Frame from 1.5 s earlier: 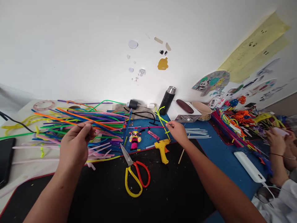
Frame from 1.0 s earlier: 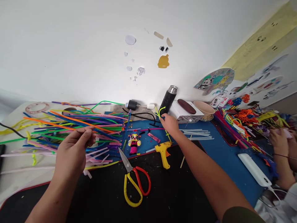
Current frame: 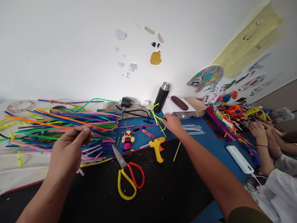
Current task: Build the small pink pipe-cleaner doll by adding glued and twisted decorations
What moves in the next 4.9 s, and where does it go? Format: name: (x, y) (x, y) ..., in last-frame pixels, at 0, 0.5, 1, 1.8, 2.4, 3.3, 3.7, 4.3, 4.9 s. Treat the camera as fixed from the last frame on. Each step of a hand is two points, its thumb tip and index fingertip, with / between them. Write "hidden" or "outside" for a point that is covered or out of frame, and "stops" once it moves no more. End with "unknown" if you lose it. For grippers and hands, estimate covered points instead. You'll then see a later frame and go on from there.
bent neon yellow pipe cleaner: (155, 118) (156, 119) (158, 126) (141, 128) (127, 127) (144, 126) (109, 139) (123, 152) (122, 150)
long wavy neon yellow pipe cleaner: (161, 121) (161, 121) (166, 121) (173, 137) stops
left hand: (91, 129)/(87, 131) (91, 129)/(88, 132) (93, 130)/(89, 133) (117, 142)/(117, 142) (124, 153)/(125, 148) (117, 145)/(117, 145) (104, 139)/(101, 143) (121, 148)/(120, 151) (117, 143)/(113, 151)
right hand: (164, 120)/(163, 119) (165, 120)/(165, 122) (165, 130)/(170, 131) (148, 130)/(151, 134) (134, 131)/(135, 135) (141, 133)/(142, 137) (141, 137)/(139, 141) (125, 149)/(122, 148) (125, 146)/(123, 151)

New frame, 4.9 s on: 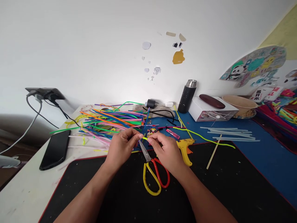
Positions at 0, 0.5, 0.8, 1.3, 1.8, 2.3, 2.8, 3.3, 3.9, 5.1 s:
bent neon yellow pipe cleaner: (146, 139) (153, 134) (150, 137) (150, 140) (147, 139) (148, 137) (151, 139) (155, 143) (156, 143) (154, 140)
left hand: (143, 133)/(139, 141) (138, 130)/(137, 136) (146, 141)/(148, 136) (144, 139)/(147, 140) (142, 136)/(143, 140) (141, 137)/(142, 137) (141, 138)/(142, 138) (144, 139)/(144, 140) (145, 140)/(146, 141) (142, 138)/(144, 139)
right hand: (149, 138)/(148, 142) (155, 134)/(154, 138) (152, 136)/(152, 140) (149, 139)/(148, 142) (150, 138)/(146, 142) (151, 137)/(149, 143) (150, 139)/(148, 140) (150, 139)/(147, 142) (151, 139)/(148, 143) (148, 139)/(146, 141)

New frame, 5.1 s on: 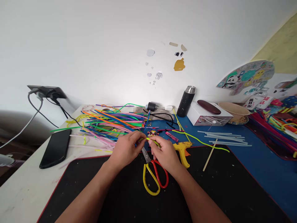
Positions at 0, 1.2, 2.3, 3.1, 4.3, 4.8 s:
bent neon yellow pipe cleaner: (155, 142) (154, 146) (157, 159) (156, 155) (142, 116) (147, 115)
left hand: (144, 139)/(145, 140) (143, 139)/(143, 141) (144, 139)/(145, 140) (143, 137)/(143, 140) (130, 125)/(128, 129) (132, 126)/(129, 130)
right hand: (149, 140)/(147, 142) (148, 143)/(146, 147) (148, 140)/(145, 144) (148, 139)/(146, 142) (164, 171)/(165, 168) (158, 180)/(155, 175)

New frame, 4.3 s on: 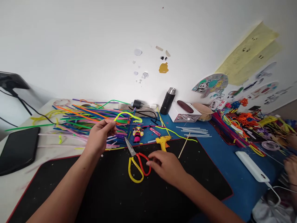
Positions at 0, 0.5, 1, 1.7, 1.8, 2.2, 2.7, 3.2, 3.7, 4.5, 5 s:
scissors with red and yellow handles: (135, 159) (133, 159) (139, 169) (137, 156) (138, 155) (137, 153) (137, 153) (138, 151) stops
bent neon yellow pipe cleaner: (128, 113) (126, 112) (125, 107) (127, 118) (128, 117) (131, 120) (134, 124) (136, 123) (137, 123) (136, 126) (137, 127)
left hand: (116, 122)/(113, 126) (118, 123)/(115, 126) (118, 123)/(117, 125) (124, 125)/(120, 130) (124, 125)/(120, 130) (127, 127)/(125, 130) (128, 131)/(127, 133) (131, 132)/(129, 133) (132, 130)/(129, 133) (126, 125)/(128, 131) (131, 131)/(128, 133)
right hand: (147, 161)/(148, 159) (142, 170)/(139, 167) (138, 178)/(142, 171) (142, 158)/(135, 151) (143, 155)/(134, 149) (140, 154)/(132, 149) (137, 154)/(132, 148) (136, 152)/(131, 148) stops

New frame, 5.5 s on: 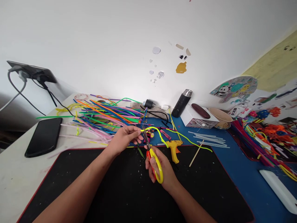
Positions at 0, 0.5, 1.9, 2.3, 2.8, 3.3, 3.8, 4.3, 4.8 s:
scissors with red and yellow handles: (152, 154) (152, 154) (145, 157) (138, 165) (134, 172) stops
bent neon yellow pipe cleaner: (157, 129) (160, 128) (146, 154) stops
short neon yellow pipe cleaner piece: hidden hidden (137, 127) (133, 122) (140, 129) (144, 133) (147, 135) stops
left hand: (144, 131)/(141, 136) (144, 133)/(142, 136) (139, 128)/(136, 132) (136, 123)/(133, 128) (142, 129)/(139, 132) (146, 133)/(144, 136) (149, 135)/(145, 140) (152, 137)/(146, 142) (152, 137)/(145, 142)
right hand: (149, 156)/(144, 148) (149, 156)/(144, 148) (141, 157)/(137, 155) (139, 173)/(137, 158) (152, 136)/(148, 138) (147, 134)/(144, 134) (151, 136)/(149, 137) stops

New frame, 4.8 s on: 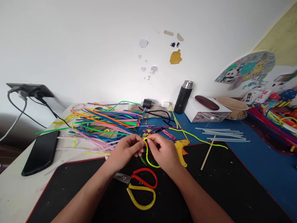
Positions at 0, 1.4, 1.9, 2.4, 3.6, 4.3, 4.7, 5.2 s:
left hand: (148, 141)/(143, 147) (145, 138)/(140, 145) (146, 140)/(142, 146) (147, 142)/(143, 147) (144, 140)/(140, 141) (142, 137)/(140, 142) (143, 137)/(141, 141) (145, 142)/(143, 142)
right hand: (150, 140)/(146, 140) (148, 137)/(146, 141) (147, 138)/(147, 144) (148, 137)/(148, 143) (145, 139)/(145, 143) (144, 140)/(147, 146) stops

